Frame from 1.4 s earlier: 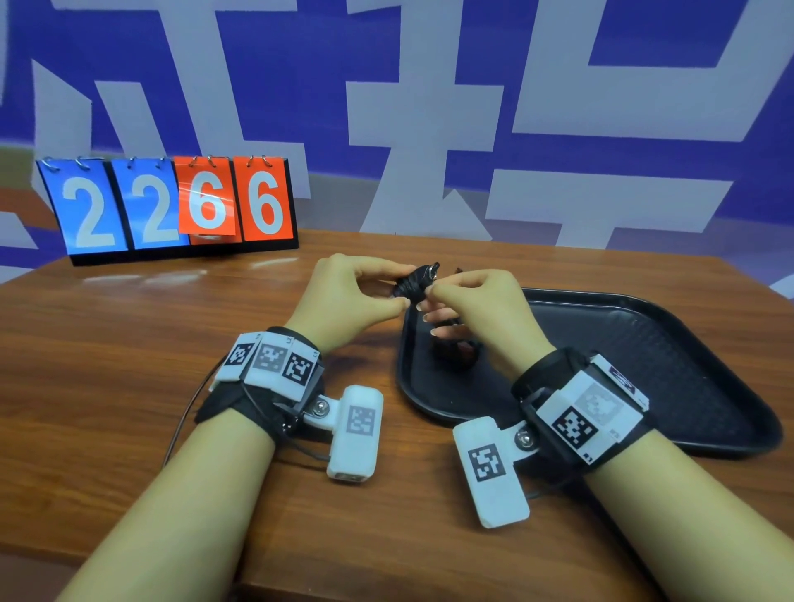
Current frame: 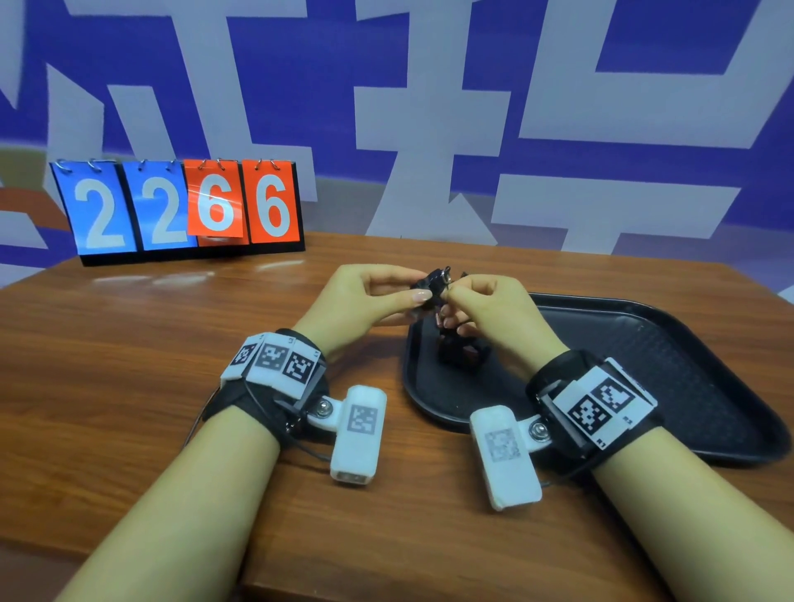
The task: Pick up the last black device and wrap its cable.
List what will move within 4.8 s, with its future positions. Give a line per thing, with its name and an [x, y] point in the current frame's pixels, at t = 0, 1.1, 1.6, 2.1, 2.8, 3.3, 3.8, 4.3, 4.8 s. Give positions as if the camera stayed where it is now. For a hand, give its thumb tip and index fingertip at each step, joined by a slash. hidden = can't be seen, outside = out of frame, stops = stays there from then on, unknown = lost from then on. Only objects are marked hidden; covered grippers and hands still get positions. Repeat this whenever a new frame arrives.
small black device with cable: [433, 287] [430, 283] [429, 286] [437, 290] [428, 290] [426, 295] [423, 309] [475, 268] [513, 319]
left hand: [422, 298]/[428, 276] [419, 292]/[426, 271] [418, 294]/[427, 274] [422, 299]/[436, 276] [408, 287]/[429, 282] [411, 295]/[425, 286] [416, 305]/[412, 298] [458, 273]/[454, 256] [499, 317]/[500, 298]
right hand: [445, 292]/[441, 302] [441, 285]/[432, 296] [438, 294]/[428, 300] [443, 297]/[437, 297] [438, 300]/[439, 306] [440, 305]/[430, 305] [435, 302]/[434, 301] [501, 264]/[495, 256] [528, 331]/[530, 317]

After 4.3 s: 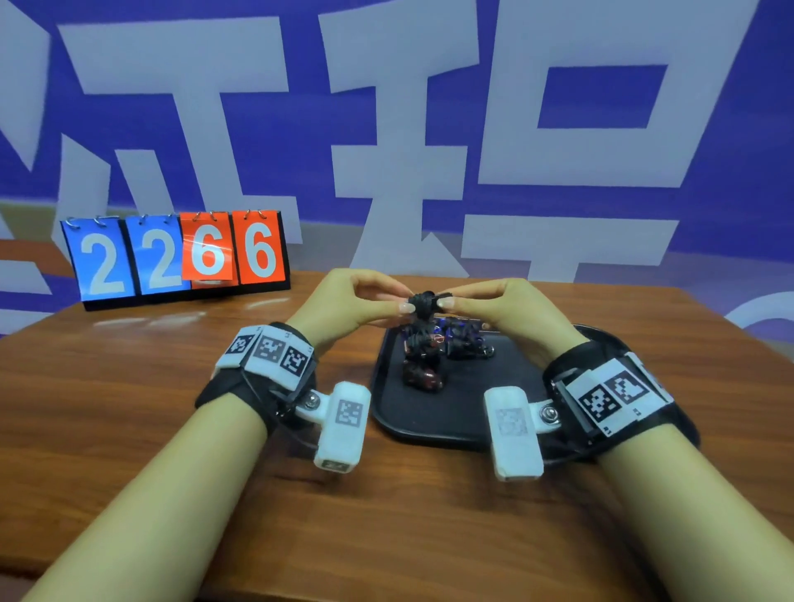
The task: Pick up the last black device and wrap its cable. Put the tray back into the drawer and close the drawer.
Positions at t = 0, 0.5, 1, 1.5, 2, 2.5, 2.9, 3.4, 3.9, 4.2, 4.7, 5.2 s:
small black device with cable: [424, 304] [467, 346] [470, 360] [468, 362] [474, 364] [474, 364] [474, 364] [425, 371] [288, 434] [157, 516] outside outside
black plastic tray: [515, 376] [515, 376] [515, 376] [515, 376] [515, 376] [521, 390] [521, 394] [482, 407] [311, 533] outside hidden hidden
left hand: [411, 309]/[409, 293] [455, 345]/[456, 328] [457, 359]/[462, 345] [451, 353]/[460, 347] [418, 318]/[418, 305] [413, 337]/[401, 346] [419, 346]/[410, 345] [364, 347]/[351, 348] [180, 411]/[177, 416] outside outside unknown
right hand: [445, 300]/[442, 293] [481, 356]/[484, 344] [484, 369]/[487, 355] [484, 372]/[485, 361] [527, 323]/[528, 328] [563, 360]/[595, 363] [562, 358]/[580, 374] [543, 353]/[553, 362] [430, 392]/[441, 395] [342, 433]/[357, 435] [130, 555]/[169, 547] outside

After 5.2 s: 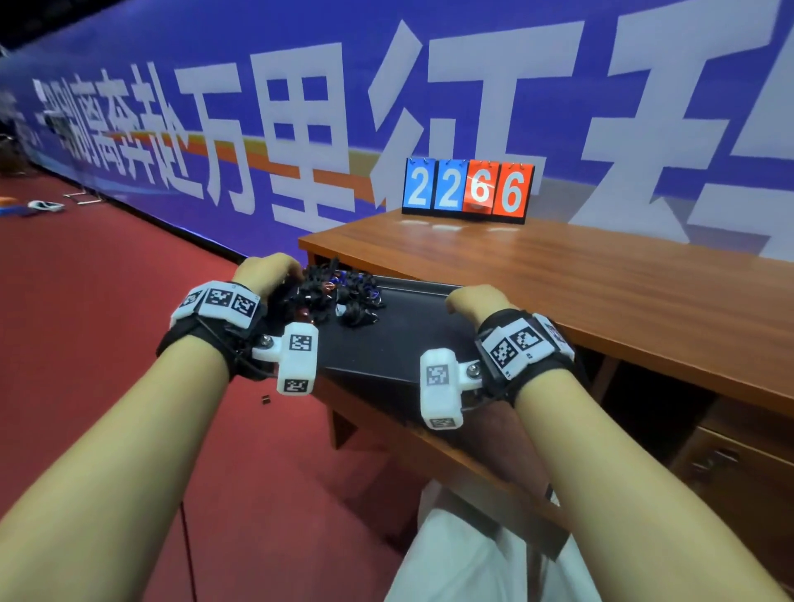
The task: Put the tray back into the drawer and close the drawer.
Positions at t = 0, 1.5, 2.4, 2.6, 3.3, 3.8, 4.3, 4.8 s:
small black device with cable: [355, 315] [407, 326] [401, 322] [401, 322] hidden hidden hidden hidden
black plastic tray: [382, 330] [437, 340] [386, 332] [386, 332] [386, 332] [386, 332] hidden hidden
wooden desk drawer: [428, 444] [428, 444] [413, 455] [402, 432] [413, 411] [424, 377] [437, 364] [435, 367]
left hand: [297, 279]/[296, 283] [380, 302]/[375, 306] [336, 300]/[328, 301] [330, 310]/[308, 313] [345, 296]/[305, 300] [372, 290]/[334, 300] [384, 287]/[375, 305] [391, 289]/[379, 301]
right hand: [449, 310]/[456, 311] [492, 346]/[495, 351] [375, 372]/[405, 331] [357, 399]/[381, 335] [398, 391]/[399, 310] [431, 353]/[442, 281] [469, 328]/[451, 287] [467, 323]/[451, 286]

